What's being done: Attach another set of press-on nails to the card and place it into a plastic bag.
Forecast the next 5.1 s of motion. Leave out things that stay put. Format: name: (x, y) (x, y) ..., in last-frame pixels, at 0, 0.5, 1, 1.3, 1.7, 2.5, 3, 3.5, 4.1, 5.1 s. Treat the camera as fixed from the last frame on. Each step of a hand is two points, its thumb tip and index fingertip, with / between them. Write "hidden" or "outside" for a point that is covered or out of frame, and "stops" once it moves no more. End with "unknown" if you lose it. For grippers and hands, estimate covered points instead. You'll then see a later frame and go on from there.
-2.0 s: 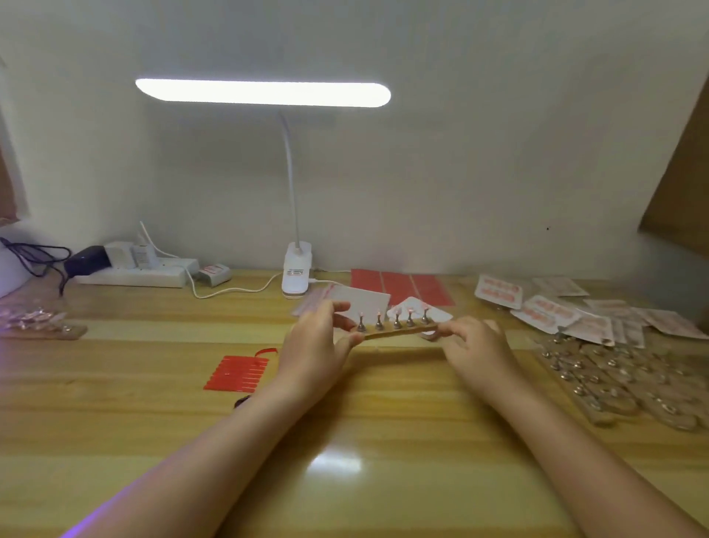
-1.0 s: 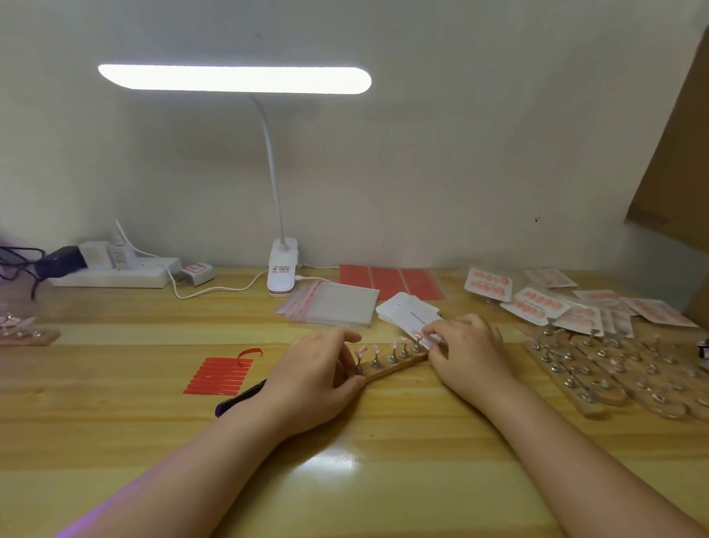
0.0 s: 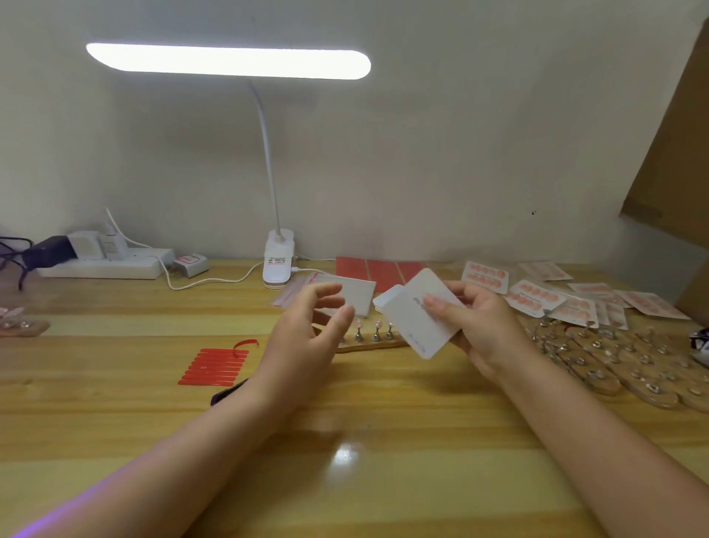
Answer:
white Handmade Nail card: (424, 313) (382, 276) (361, 345) (371, 354) (365, 385) (367, 396) stops
sheet of red adhesive strips: (214, 367) (214, 367) (214, 367) (214, 367) (214, 367) (214, 367) (214, 366) (245, 277) (335, 317) (226, 319)
curled red backing scrap: (245, 343) (245, 343) (245, 343) (245, 343) (244, 341) (218, 283) (201, 288) stops
left hand: (354, 306)/(348, 284) (337, 270)/(345, 268) (353, 288)/(371, 276) (237, 305)/(206, 317) (255, 368)/(191, 375) (206, 292)/(183, 278) (261, 345)/(198, 337) (270, 262)/(240, 241) (350, 300)/(354, 271) (218, 292)/(185, 289)
right hand: (420, 302)/(427, 285) (393, 281)/(385, 277) (357, 333)/(352, 312) (376, 341)/(382, 329) (365, 363)/(385, 331) (377, 369)/(384, 372) (374, 368)/(379, 374) (366, 343)/(371, 356) (360, 293)/(355, 256) (381, 278)/(358, 276)

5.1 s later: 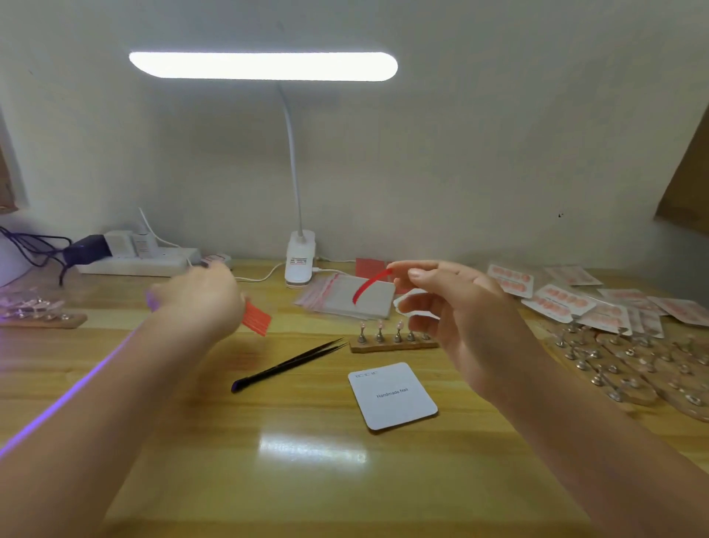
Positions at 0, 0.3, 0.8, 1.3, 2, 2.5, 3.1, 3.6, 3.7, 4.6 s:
white Handmade Nail card: (392, 395) (392, 395) (392, 395) (391, 396) (403, 397) (407, 398) (409, 390) (398, 343) (398, 327) (388, 294)
sheet of red adhesive strips: (250, 316) (260, 338) (266, 337) stops
thin red tape strip: (371, 283) (369, 294) (370, 299) (275, 313) (311, 295) (345, 278) (351, 278) (350, 280) (349, 278) (371, 259)
left hand: (243, 290)/(212, 286) (289, 266)/(277, 279) (372, 296)/(373, 281) (274, 312)/(275, 312) (306, 275)/(311, 281) (343, 290)/(345, 259) (351, 288)/(351, 252) (351, 250)/(355, 267) (360, 250)/(352, 262) (366, 257)/(361, 237)
right hand: (406, 277)/(383, 275) (404, 294)/(380, 290) (398, 300)/(376, 295) (381, 389)/(414, 378) (383, 404)/(407, 369) (383, 406)/(416, 372) (383, 403)/(403, 352) (389, 323)/(390, 301) (397, 305)/(394, 285) (415, 248)/(378, 250)

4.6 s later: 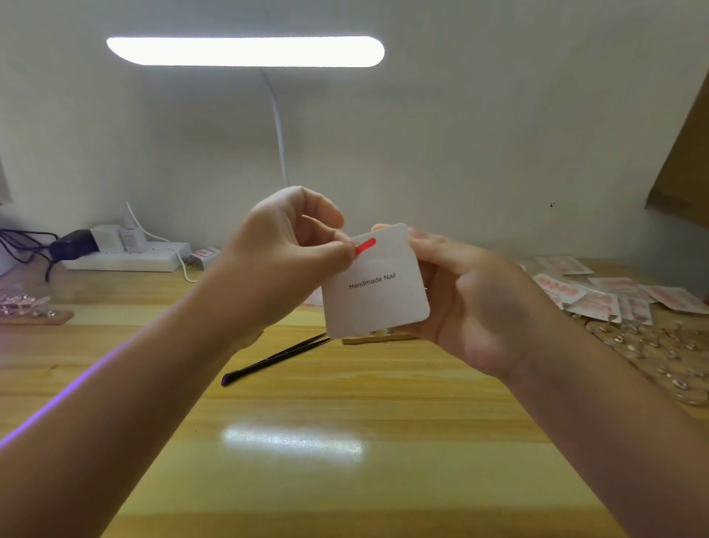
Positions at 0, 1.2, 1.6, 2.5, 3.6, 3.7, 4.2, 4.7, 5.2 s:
white Handmade Nail card: (372, 282) (353, 289) (346, 288) (361, 290) (383, 268) (384, 265) (388, 257) (382, 260) (380, 263)
thin red tape strip: (358, 249) (359, 262) (360, 262) (372, 264) (379, 248) (381, 245) (384, 239) (379, 240) (378, 241)
left hand: (353, 246)/(347, 226) (355, 258)/(337, 236) (354, 254)/(337, 235) (361, 260)/(334, 240) (355, 263)/(326, 233) (348, 254)/(320, 230) (351, 241)/(300, 216) (342, 242)/(298, 215) (359, 261)/(309, 215)
right hand: (403, 237)/(365, 239) (384, 247)/(342, 256) (381, 250)/(338, 254) (379, 251)/(358, 242) (402, 225)/(386, 217) (407, 220)/(392, 210) (414, 217)/(398, 206) (410, 219)/(394, 207) (409, 225)/(393, 210)

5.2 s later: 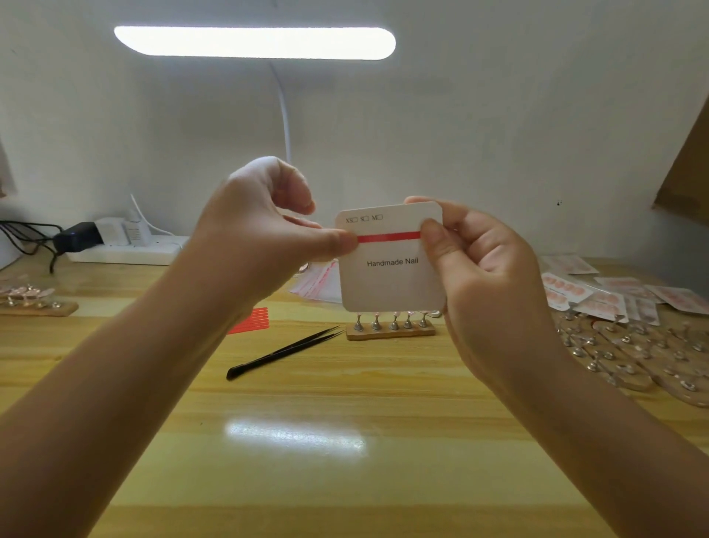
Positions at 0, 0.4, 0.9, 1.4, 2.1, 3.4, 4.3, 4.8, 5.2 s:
white Handmade Nail card: (391, 257) (390, 266) (390, 283) (373, 272) (369, 275) (367, 278) (374, 277) (372, 285) (368, 295)
thin red tape strip: (389, 236) (393, 244) (386, 264) (375, 249) (355, 258) hidden (364, 256) (361, 265) (365, 265)
left hand: (370, 255)/(319, 208) (376, 247)/(347, 200) (372, 262)/(340, 195) (342, 245)/(315, 183) (395, 250)/(371, 158) (393, 251)/(374, 172) (391, 253)/(383, 202) (388, 257)/(385, 189) (377, 262)/(385, 227)
right hand: (420, 220)/(404, 205) (421, 229)/(401, 224) (393, 258)/(395, 234) (396, 274)/(392, 242) (379, 265)/(372, 274) (381, 274)/(365, 280) (386, 268)/(376, 273) (388, 273)/(372, 278) (383, 281)/(375, 287)

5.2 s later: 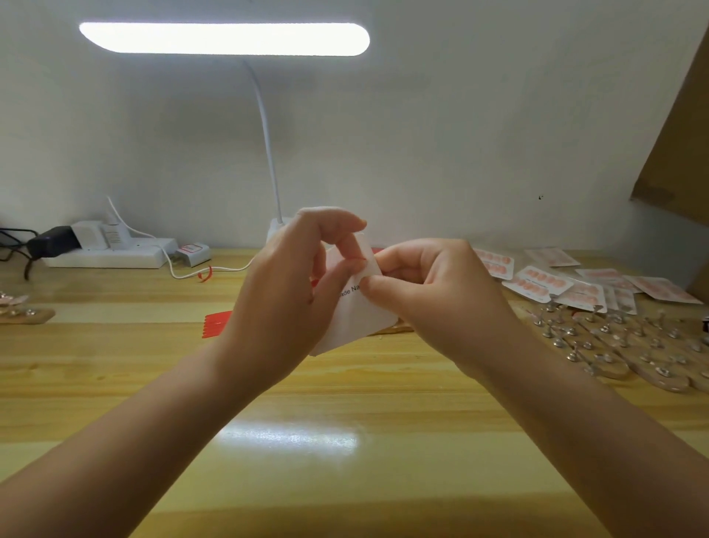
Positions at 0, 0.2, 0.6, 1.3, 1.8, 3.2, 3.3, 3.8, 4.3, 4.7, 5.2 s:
white Handmade Nail card: (346, 293) (350, 284) (349, 290) (353, 284) (355, 283) (360, 290) (364, 294) (361, 355) (361, 371) stops
thin red tape strip: (342, 262) (343, 262) (343, 262) (344, 263) (342, 264) (339, 269) (327, 262) (331, 283) (350, 314) (367, 310) (502, 299)
left hand: (354, 260)/(360, 224) (360, 260)/(362, 219) (355, 258)/(359, 206) (361, 257)/(349, 200) (364, 256)/(348, 205) (321, 241)/(303, 213) (308, 232)/(284, 205) (317, 273)/(301, 249) (351, 303)/(327, 291) (363, 313)/(335, 296) (340, 314)/(330, 288)
right hand: (360, 278)/(352, 284) (361, 271)/(358, 280) (360, 269)/(355, 281) (358, 268)/(354, 275) (364, 272)/(357, 275) (381, 287)/(373, 288) (386, 293)/(380, 293) (376, 345)/(379, 331) (355, 315)/(360, 304) (362, 325)/(362, 317) (509, 302)/(496, 292)

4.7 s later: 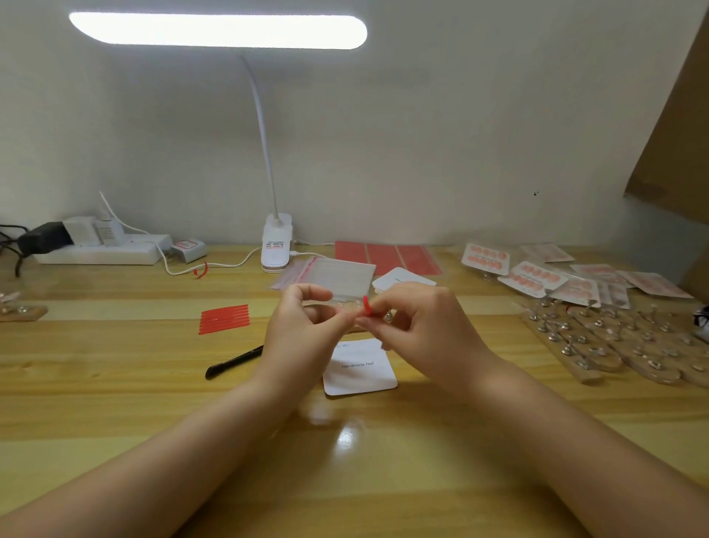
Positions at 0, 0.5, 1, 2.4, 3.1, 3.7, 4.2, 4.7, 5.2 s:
wooden nail stand with five metal pegs: (376, 322) (376, 322) (376, 322) (373, 329) (374, 329) (363, 332) stops
thin red tape strip: (366, 305) (499, 294) (448, 302) stops
pink press-on nail: hidden (406, 306) (406, 306) (410, 311) (408, 311) (365, 320) (360, 319) (362, 318) (362, 326)
left hand: (361, 308)/(332, 292) (337, 310)/(327, 283) (323, 310)/(318, 286) (324, 325)/(322, 296) (323, 326)/(323, 298) (366, 326)/(355, 289) (357, 320)/(354, 289) (356, 320)/(349, 294) (344, 310)/(341, 290)
right hand: (360, 320)/(360, 313) (505, 297)/(492, 287) (461, 295)/(452, 289) (403, 315)/(407, 320) (409, 311)/(408, 312) (373, 326)/(366, 323) stops

